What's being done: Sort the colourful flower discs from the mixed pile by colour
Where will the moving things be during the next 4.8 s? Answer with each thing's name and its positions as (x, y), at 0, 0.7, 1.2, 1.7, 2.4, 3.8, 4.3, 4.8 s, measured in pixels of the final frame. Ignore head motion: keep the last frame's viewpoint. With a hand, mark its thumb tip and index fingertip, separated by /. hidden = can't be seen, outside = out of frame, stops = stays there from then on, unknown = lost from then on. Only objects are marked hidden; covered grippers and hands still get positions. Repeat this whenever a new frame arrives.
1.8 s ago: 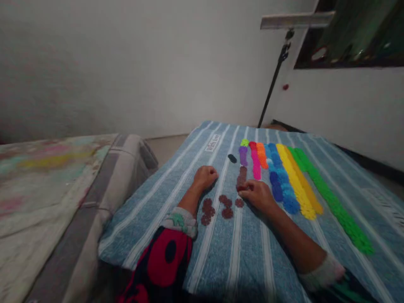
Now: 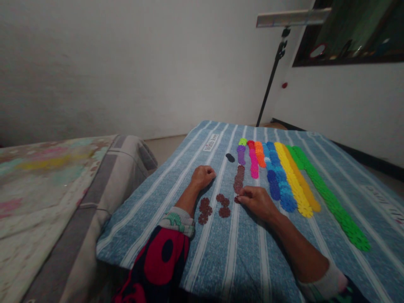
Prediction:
brown flower disc: (225, 202) (225, 202) (225, 202) (246, 185) (239, 192) (239, 199) (239, 194) hidden
right hand: (239, 198)/(239, 202) (237, 194)/(233, 193) (225, 204)/(228, 207) (250, 183)/(248, 188) (242, 189)/(239, 190) (241, 197)/(239, 204) (242, 192)/(237, 194) (232, 203)/(230, 204)

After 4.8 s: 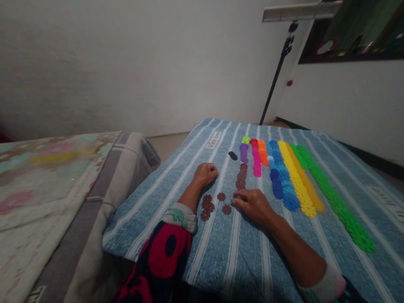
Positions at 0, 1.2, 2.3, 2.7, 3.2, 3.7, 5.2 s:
brown flower disc: (227, 210) (242, 192) hidden hidden hidden hidden hidden
brown flower disc: (221, 196) (221, 196) (221, 198) (241, 188) (241, 195) hidden hidden
brown flower disc: (207, 199) (207, 199) (207, 199) (207, 199) (207, 199) (207, 199) (246, 192)
right hand: (234, 200)/(232, 202) (245, 188)/(243, 195) (221, 200)/(222, 200) (243, 186)/(244, 192) (245, 189)/(244, 194) (216, 203)/(215, 204) (251, 189)/(249, 195)

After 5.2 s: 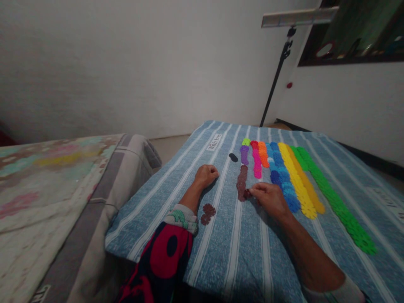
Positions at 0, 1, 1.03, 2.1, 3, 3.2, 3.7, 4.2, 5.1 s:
brown flower disc: (208, 208) (207, 208) (207, 208) (240, 201) hidden hidden hidden hidden hidden
brown flower disc: (211, 211) (211, 211) (211, 211) (211, 211) (209, 212) (210, 214) (242, 200) (241, 204) hidden
right hand: (251, 190)/(249, 196) (212, 208)/(212, 213) (210, 209)/(211, 213) (241, 199)/(238, 205) (210, 212)/(213, 216) (211, 213)/(212, 216) (244, 194)/(245, 201) (244, 197)/(241, 204) (230, 208)/(228, 211)

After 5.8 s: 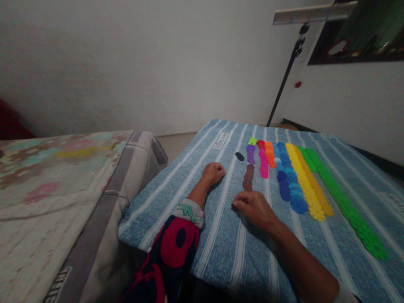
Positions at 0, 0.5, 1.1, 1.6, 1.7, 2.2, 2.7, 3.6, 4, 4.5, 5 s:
brown flower disc: (234, 205) (243, 206) stops
left hand: (223, 172)/(224, 174) (223, 172)/(224, 174) (223, 172)/(224, 174) (223, 172)/(224, 174) (223, 172)/(223, 174) (251, 187)/(244, 171) (253, 192)/(248, 173) (248, 187)/(247, 173) (248, 187)/(248, 178) (250, 187)/(250, 175) (239, 180)/(239, 176)
right hand: (235, 204)/(233, 210) (244, 203)/(241, 211) (246, 204)/(241, 208) (257, 203)/(257, 211) (259, 208)/(260, 217) (257, 209)/(256, 215) (259, 211)/(259, 217) (258, 212)/(257, 216) stops

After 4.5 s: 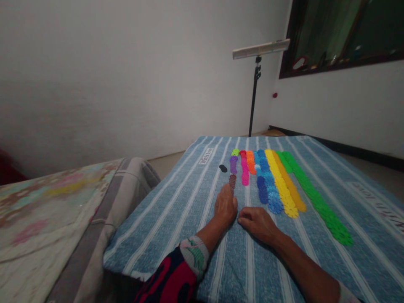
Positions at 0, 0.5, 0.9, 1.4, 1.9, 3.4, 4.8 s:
left hand: (234, 198)/(233, 186) (223, 193)/(223, 189) (225, 204)/(227, 198) (228, 210)/(228, 195) (227, 222)/(227, 196) (226, 215)/(227, 198) (227, 214)/(228, 198)
right hand: (240, 220)/(240, 224) (241, 220)/(240, 224) (241, 220)/(240, 225) (240, 219)/(239, 223) (239, 219)/(238, 222) (261, 224)/(256, 227) (305, 222)/(319, 206)

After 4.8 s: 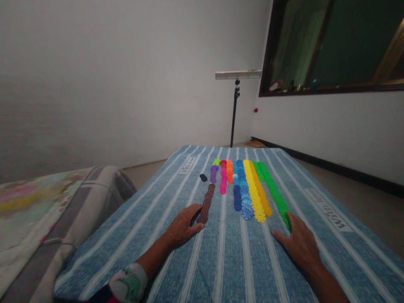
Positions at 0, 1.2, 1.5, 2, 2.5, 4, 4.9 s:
bunch of colourful flower discs: (247, 189) (244, 188) (241, 185) (236, 191) (232, 195) (228, 193) (233, 195)
left hand: (203, 226)/(206, 209) (212, 214)/(213, 198) (225, 202)/(225, 191) (231, 174)/(233, 178) (222, 166)/(222, 169) (232, 162)/(231, 164) (238, 158)/(236, 160)
right hand: (274, 229)/(285, 213) (260, 214)/(271, 197) (248, 199)/(259, 188) (232, 178)/(236, 176) (246, 176)/(249, 172) (240, 162)/(241, 163) (240, 157)/(240, 159)

